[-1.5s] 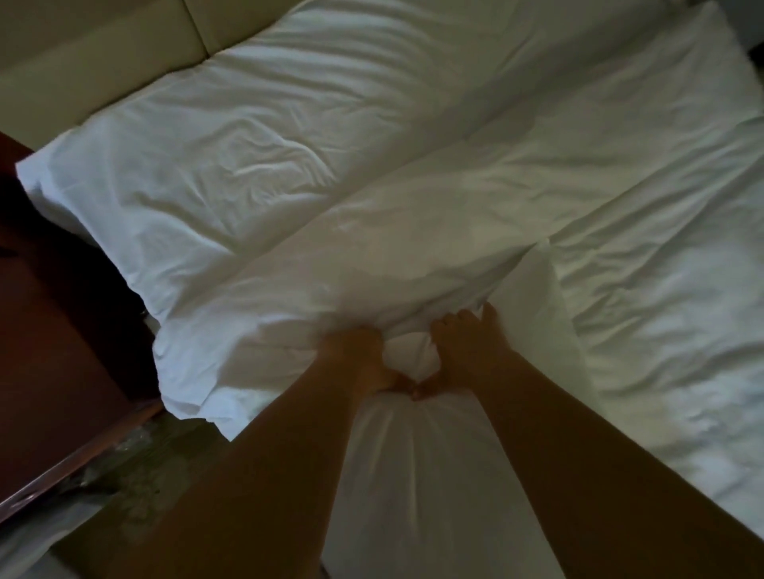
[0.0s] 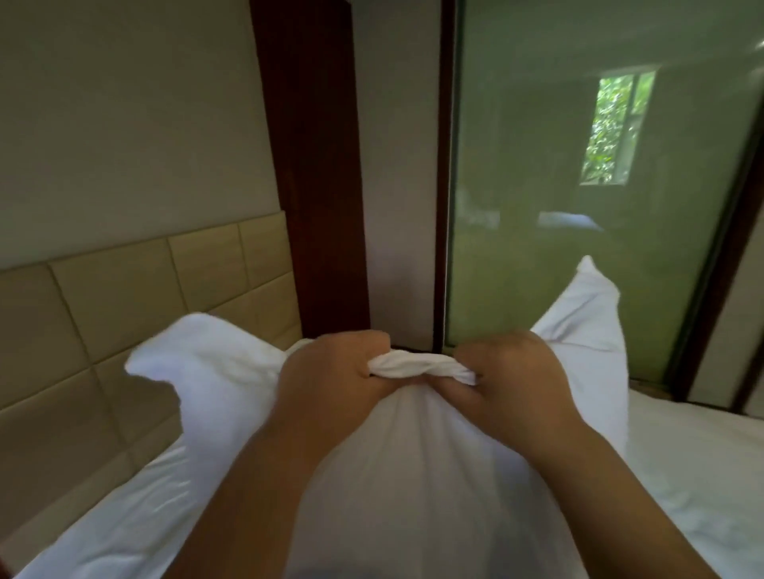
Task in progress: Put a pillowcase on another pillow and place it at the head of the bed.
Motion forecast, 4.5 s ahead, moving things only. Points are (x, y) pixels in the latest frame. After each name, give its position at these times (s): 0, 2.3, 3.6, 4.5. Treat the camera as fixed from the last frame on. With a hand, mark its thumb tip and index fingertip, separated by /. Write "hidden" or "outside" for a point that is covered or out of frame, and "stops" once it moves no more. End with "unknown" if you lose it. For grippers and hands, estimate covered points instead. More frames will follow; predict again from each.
white pillow: (412, 489) (126, 316) (247, 255) (263, 294)
left hand: (414, 366)/(373, 386) (101, 280)/(95, 296) (237, 231)/(231, 238) (256, 252)/(255, 259)
right hand: (429, 362)/(480, 392) (148, 247)/(192, 255) (257, 223)/(267, 219) (269, 251)/(268, 248)

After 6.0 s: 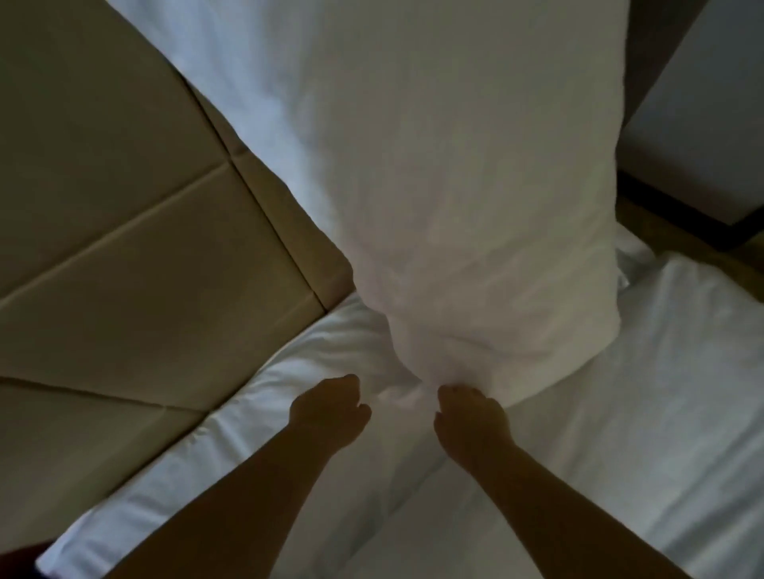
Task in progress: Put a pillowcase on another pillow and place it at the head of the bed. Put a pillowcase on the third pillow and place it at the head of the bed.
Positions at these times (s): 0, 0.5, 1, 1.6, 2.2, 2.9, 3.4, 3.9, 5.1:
white pillow: (448, 161) (478, 214) (472, 209) (465, 200) (463, 183) (468, 166) (482, 150) (465, 180) (465, 180)
left hand: (368, 397)/(359, 391) (408, 398)/(400, 381) (471, 396)/(467, 400) (431, 449)/(431, 440) (294, 189)/(293, 190) outside (180, 12)/outside outside unknown
right hand: (440, 440)/(448, 420) (464, 446)/(461, 441) (487, 369)/(488, 359) (452, 435)/(456, 433) (353, 214)/(343, 215) outside outside (9, 473)/(77, 395) unknown

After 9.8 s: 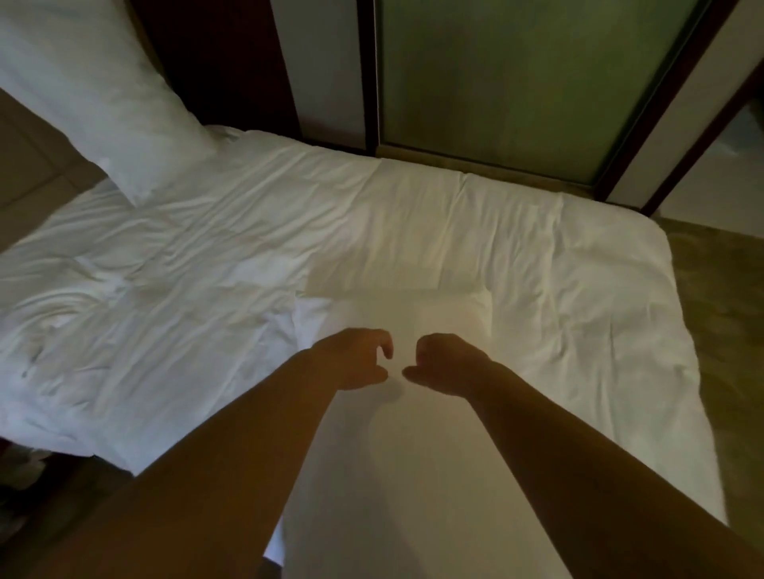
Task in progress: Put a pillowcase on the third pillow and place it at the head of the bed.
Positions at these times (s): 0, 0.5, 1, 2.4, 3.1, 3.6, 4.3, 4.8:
white pillow: (400, 448) (406, 386) (396, 382) (411, 444) (139, 504) (71, 381) outside outside
left hand: (385, 370)/(391, 356) (375, 283)/(367, 283) (379, 332)/(361, 305) (323, 224)/(297, 179) (29, 359)/(21, 316) outside outside outside
right hand: (403, 369)/(418, 361) (420, 298)/(422, 300) (396, 318)/(400, 285) (392, 214)/(399, 179) (140, 273)/(163, 212) (85, 188)/(134, 195) outside outside

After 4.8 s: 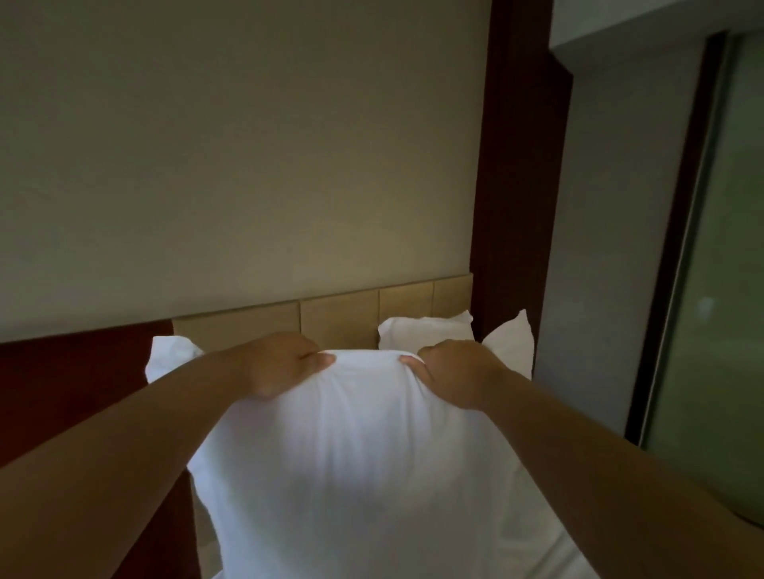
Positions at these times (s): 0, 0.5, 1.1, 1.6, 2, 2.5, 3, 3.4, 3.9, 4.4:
white pillow: (358, 484) (251, 469) (292, 383) (329, 413) (327, 409) (303, 393) (300, 411) (300, 411) (295, 488) (291, 511)
left hand: (335, 350)/(310, 383) (235, 341)/(232, 358) (272, 282)/(248, 298) (316, 343)/(315, 363) (306, 340)/(299, 360) (272, 341)/(270, 346) (275, 383)/(272, 379) (279, 578)/(277, 572) outside outside
right hand: (400, 351)/(419, 365) (293, 340)/(321, 357) (318, 284)/(338, 290) (349, 344)/(361, 351) (341, 342)/(351, 349) (329, 343)/(322, 338) (301, 378)/(296, 377) (293, 563)/(288, 560) outside outside

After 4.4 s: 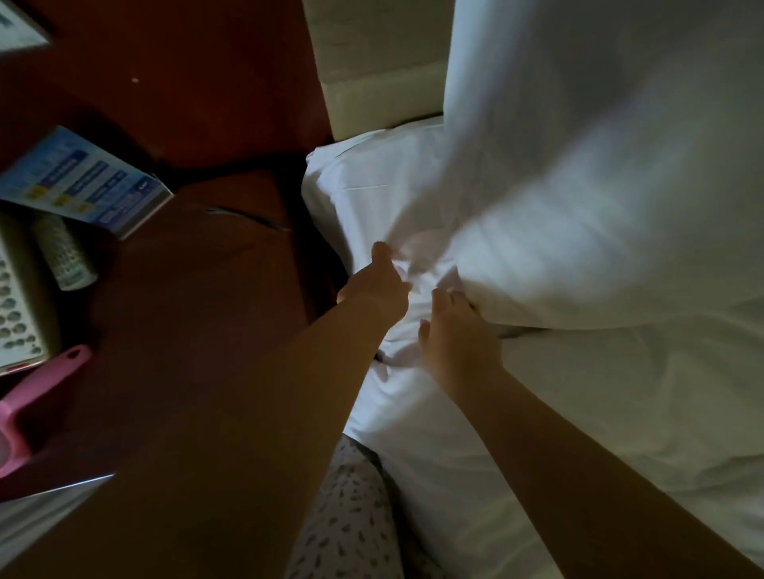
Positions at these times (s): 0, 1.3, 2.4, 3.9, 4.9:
white pillow: (609, 149) outside hidden outside outside
left hand: (407, 282)/(388, 257) (514, 239)/(491, 246) unknown
right hand: (426, 317)/(433, 297) (571, 234)/(553, 206) unknown

